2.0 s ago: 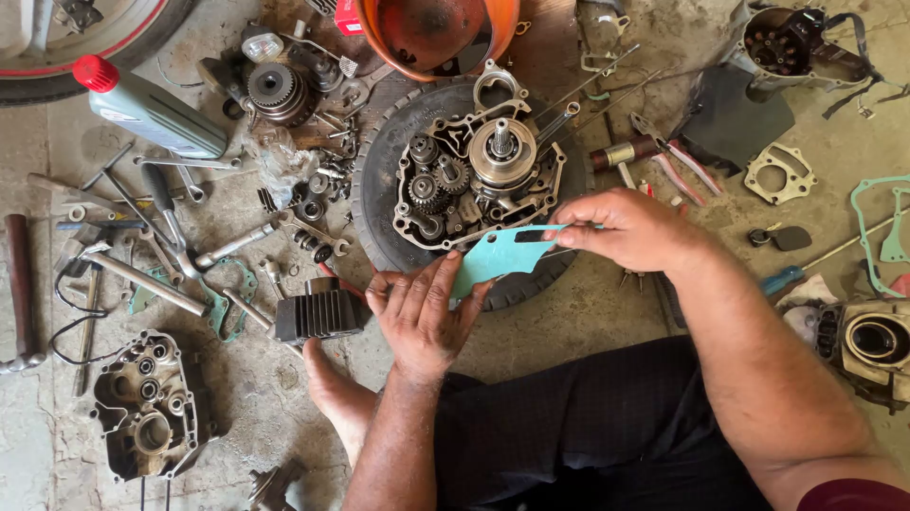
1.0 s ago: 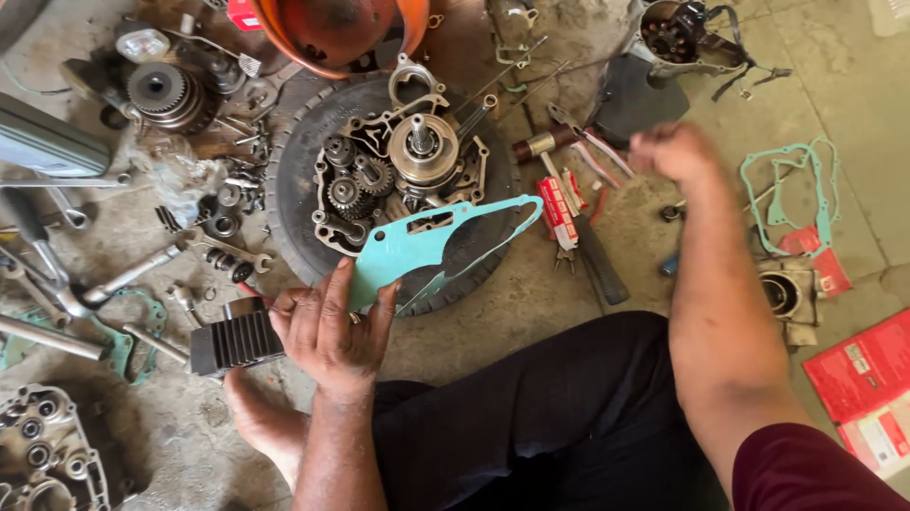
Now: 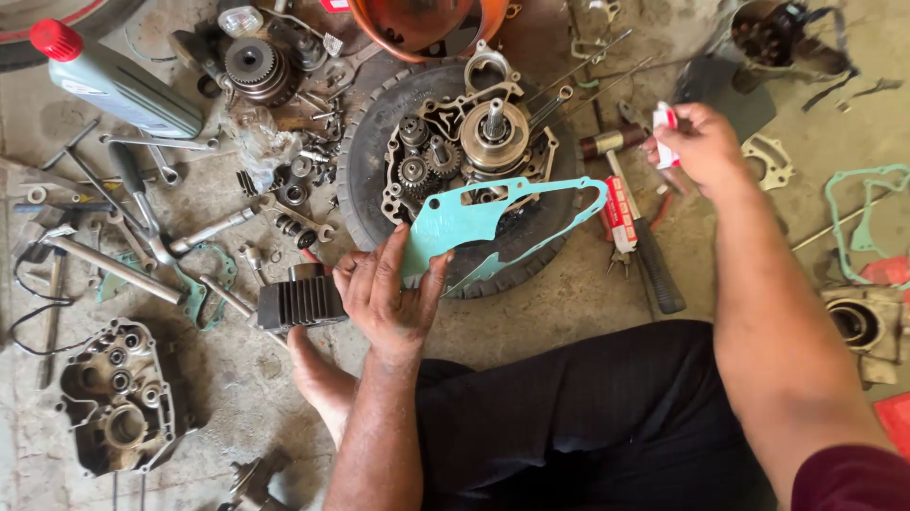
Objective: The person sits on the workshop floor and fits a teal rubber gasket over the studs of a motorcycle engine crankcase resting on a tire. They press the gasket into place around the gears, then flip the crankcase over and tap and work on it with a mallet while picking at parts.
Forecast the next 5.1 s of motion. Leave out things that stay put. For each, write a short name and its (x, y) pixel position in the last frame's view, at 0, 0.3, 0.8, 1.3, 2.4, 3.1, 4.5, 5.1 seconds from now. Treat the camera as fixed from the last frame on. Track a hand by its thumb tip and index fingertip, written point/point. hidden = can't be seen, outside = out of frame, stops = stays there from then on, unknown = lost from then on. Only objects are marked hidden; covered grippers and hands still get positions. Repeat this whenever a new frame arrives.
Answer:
small red and white sealant tube: (664, 135) (610, 184) (561, 188) (578, 179) (666, 189) hidden hidden hidden
left hand: (448, 253)/(399, 227) (444, 254)/(392, 234) (442, 259)/(391, 242) (443, 264)/(387, 247) (433, 265)/(380, 248) (442, 264)/(391, 243) (431, 261)/(373, 240) (414, 257)/(355, 238)
right hand: (659, 130)/(658, 121) (609, 194)/(599, 182) (567, 192)/(576, 192) (574, 185)/(586, 186) (657, 187)/(663, 188) (548, 203)/(560, 185) (579, 185)/(568, 182) (579, 174)/(567, 178)

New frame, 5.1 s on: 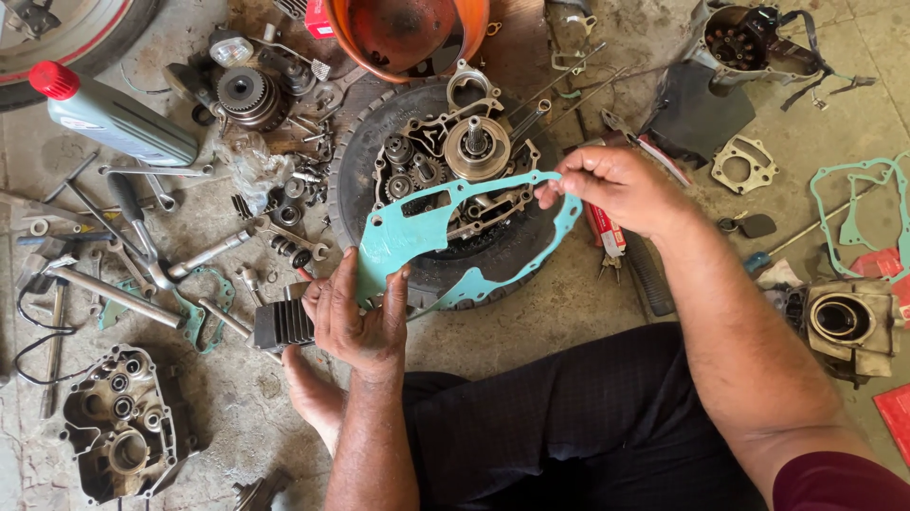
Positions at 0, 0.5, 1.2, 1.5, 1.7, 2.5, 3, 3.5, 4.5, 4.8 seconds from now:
large teal crankcase gasket: (466, 238) (460, 228) (454, 227) (449, 219) (468, 260) (476, 181) (445, 176) (461, 179) (462, 186) (461, 189)
left hand: (407, 268)/(349, 252) (398, 267)/(341, 257) (395, 261)/(339, 249) (410, 260)/(361, 243) (452, 280)/(423, 253) (368, 262)/(379, 243) (348, 213)/(329, 180) (380, 190)/(369, 173) (384, 175)/(373, 162) (379, 171)/(371, 170)
right hand: (562, 183)/(551, 188) (564, 166)/(556, 182) (555, 165)/(549, 184) (590, 142)/(578, 144) (525, 241)/(510, 185) (567, 143)/(561, 121) (527, 195)/(532, 140) (530, 196)/(540, 142) (539, 173)/(543, 162) (538, 170)/(542, 156)

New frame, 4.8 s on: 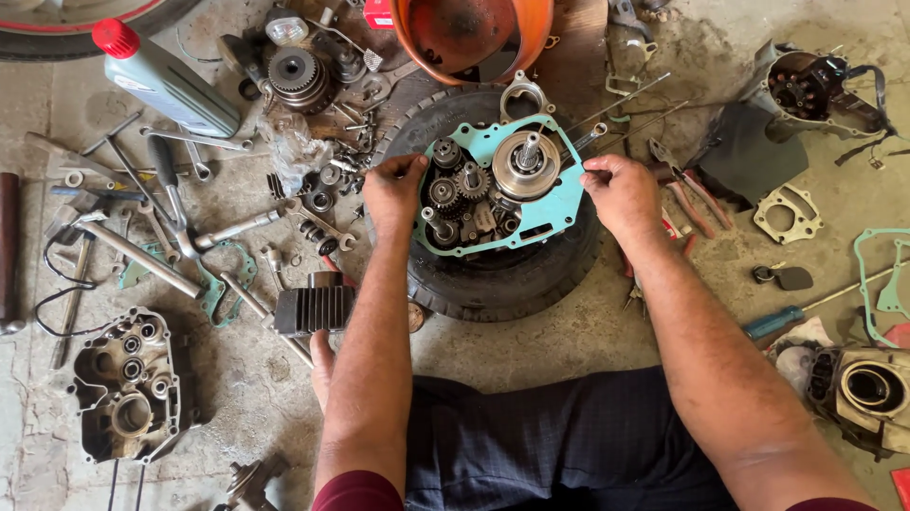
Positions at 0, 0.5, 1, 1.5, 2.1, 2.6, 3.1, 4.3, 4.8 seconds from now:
left hand: (423, 159)/(414, 157) (422, 163)/(415, 156) (423, 164)/(418, 157) (426, 186)/(419, 159) (429, 206)/(420, 158) (427, 220)/(420, 158) (427, 220)/(418, 160) (415, 225)/(422, 162) (427, 225)/(417, 159)
right hand: (582, 178)/(588, 165) (582, 172)/(590, 167) (564, 230)/(574, 213) (570, 226)/(575, 206) (579, 199)/(581, 183) (583, 179)/(585, 167) (589, 175)/(588, 147) (582, 211)/(579, 203) (574, 225)/(577, 219)

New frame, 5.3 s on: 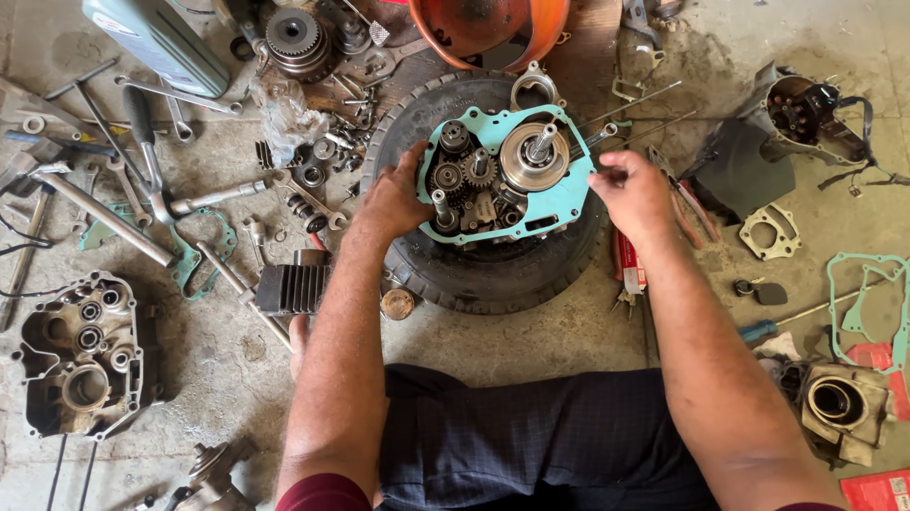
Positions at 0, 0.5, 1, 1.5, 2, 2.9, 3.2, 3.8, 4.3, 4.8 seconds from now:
left hand: (431, 216)/(420, 138) (431, 217)/(422, 138) (435, 211)/(422, 139) (431, 161)/(433, 144) (415, 148)/(424, 136) (419, 155)/(424, 139) (424, 155)/(428, 137) (420, 160)/(419, 140) (413, 182)/(413, 168) (396, 185)/(393, 158)
right hand: (590, 182)/(601, 164) (582, 198)/(591, 166) (568, 224)/(573, 213) (575, 219)/(575, 217) (576, 230)/(580, 221) (596, 208)/(599, 158) (595, 207)/(594, 168) (582, 222)/(583, 196) (569, 242)/(576, 204) (560, 252)/(556, 199)

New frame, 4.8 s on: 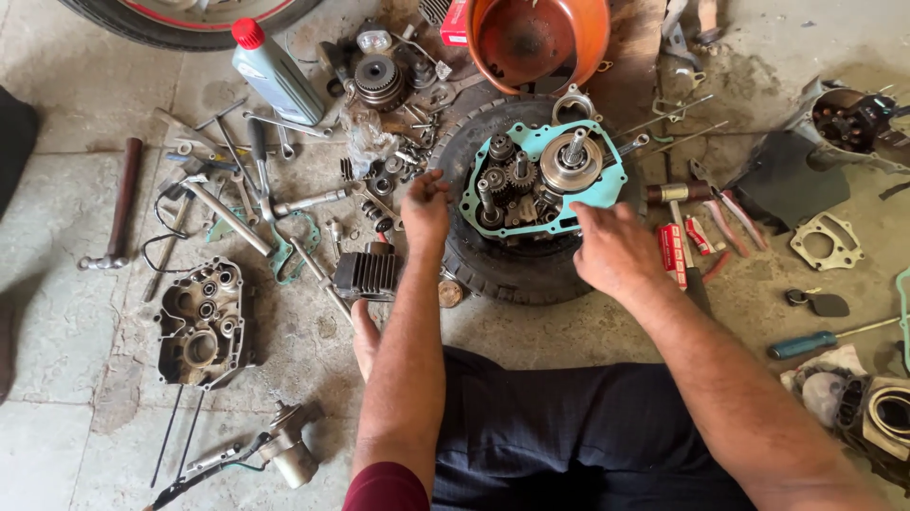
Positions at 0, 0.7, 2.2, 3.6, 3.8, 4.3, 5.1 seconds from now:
left hand: (442, 196)/(441, 174) (493, 236)/(494, 225) (465, 213)/(462, 201) (459, 210)/(462, 203) (458, 211)/(463, 205) (448, 211)/(452, 206) (450, 219)/(459, 210)
right hand: (584, 249)/(580, 201) (530, 260)/(513, 205) (657, 189)/(684, 126) (523, 120)/(512, 80) (481, 135)/(475, 90) (478, 128)/(453, 107) (442, 138)/(429, 89)

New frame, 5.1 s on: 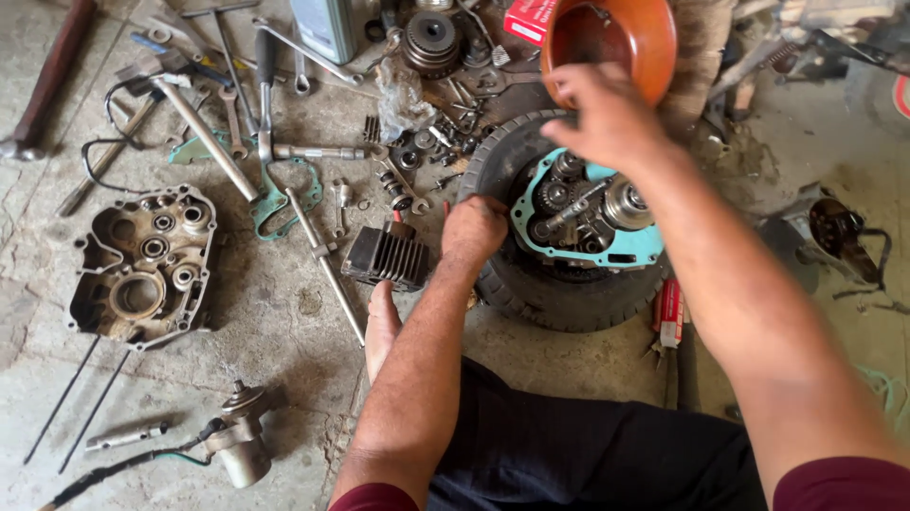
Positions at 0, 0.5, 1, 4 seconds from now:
left hand: (497, 216)/(505, 209) (501, 219)/(471, 191) (506, 245)/(481, 226) unknown
right hand: (546, 133)/(551, 78) (666, 286)/(668, 291) (664, 292)/(652, 285) (711, 395)/(639, 380)

